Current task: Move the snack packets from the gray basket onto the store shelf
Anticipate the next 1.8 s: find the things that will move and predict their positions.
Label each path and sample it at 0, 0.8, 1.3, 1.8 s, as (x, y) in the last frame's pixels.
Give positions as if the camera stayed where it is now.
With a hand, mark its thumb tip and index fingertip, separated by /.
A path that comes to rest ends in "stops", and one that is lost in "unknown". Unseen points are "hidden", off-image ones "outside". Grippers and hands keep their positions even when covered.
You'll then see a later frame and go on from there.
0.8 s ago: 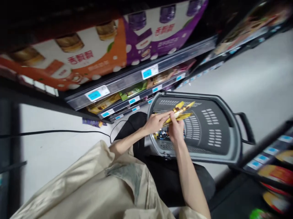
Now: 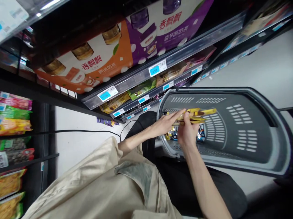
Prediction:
bunch of yellow snack packets: (190, 115) (199, 117) (211, 115) (200, 112)
left hand: (168, 123)/(187, 109) (186, 124)/(195, 110) (192, 108)/(197, 108) (182, 119)/(195, 107)
right hand: (187, 112)/(188, 110) (197, 108)/(198, 109) (221, 105)/(219, 111) (206, 104)/(205, 105)

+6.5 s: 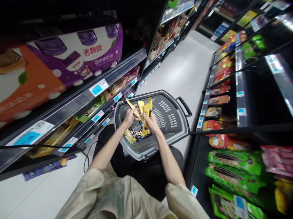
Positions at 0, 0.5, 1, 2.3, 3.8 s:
bunch of yellow snack packets: (143, 114) (141, 114) (140, 114) (142, 114) (124, 119)
left hand: (137, 109)/(137, 106) (137, 105)/(139, 108) (142, 109)/(140, 109) (141, 109)/(141, 109) (128, 123)/(117, 113)
right hand: (142, 115)/(142, 113) (141, 113)/(144, 111) (138, 115)/(141, 113) (148, 111)/(152, 109) (130, 131)/(132, 129)

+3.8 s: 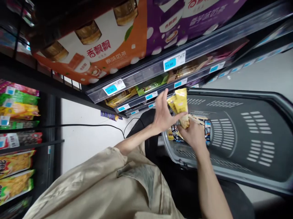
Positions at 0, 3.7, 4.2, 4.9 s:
small bunch of yellow snack packets: hidden hidden (172, 125) (216, 112)
left hand: (188, 113)/(179, 98) (173, 125)/(183, 119) (182, 133)/(180, 135) (179, 130)/(174, 131)

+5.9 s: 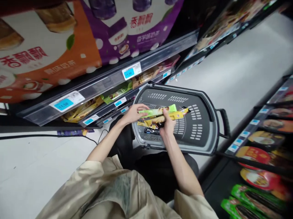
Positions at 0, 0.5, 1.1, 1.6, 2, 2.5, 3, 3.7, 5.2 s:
green snack packet: (157, 111) (154, 104) (150, 81) hidden hidden hidden hidden hidden hidden
small bunch of yellow snack packets: (161, 119) (168, 118) (157, 119) (164, 118) (170, 117) (177, 110) (161, 105) (150, 104) (111, 104)
black snack packet: (176, 116) (176, 118) (168, 113) (168, 116) (168, 118) (168, 122) (175, 114) (151, 121) (139, 113)
left hand: (150, 115)/(150, 111) (144, 98)/(142, 96) (150, 95)/(147, 78) unknown
right hand: (164, 109)/(166, 109) (168, 110)/(170, 112) (148, 116)/(152, 116) (171, 107)/(168, 112) (175, 107)/(169, 111) (172, 110)/(167, 109) (167, 112)/(169, 110) (151, 121)/(150, 120) (125, 116)/(127, 111)

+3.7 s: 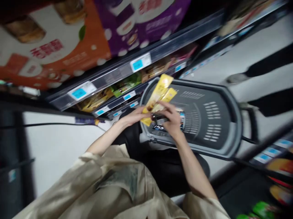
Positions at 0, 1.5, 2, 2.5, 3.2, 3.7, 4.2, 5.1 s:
small bunch of yellow snack packets: (158, 98) (120, 98) (111, 97) (103, 95) hidden hidden hidden hidden
black snack packet: (158, 116) (146, 107) (158, 107) (166, 102) (141, 112) hidden hidden hidden
bunch of blue and black packets: (161, 126) (161, 126) (161, 126) (161, 126) (161, 126) (161, 126) (161, 126) (175, 126)
left hand: (155, 117)/(156, 114) (119, 108)/(117, 98) unknown
right hand: (158, 115)/(157, 115) (132, 109)/(134, 104) (146, 109)/(149, 109) (169, 93)/(161, 99) (148, 125)/(141, 114) (148, 123)/(143, 117) (175, 125)/(170, 115) (169, 128)/(167, 120)

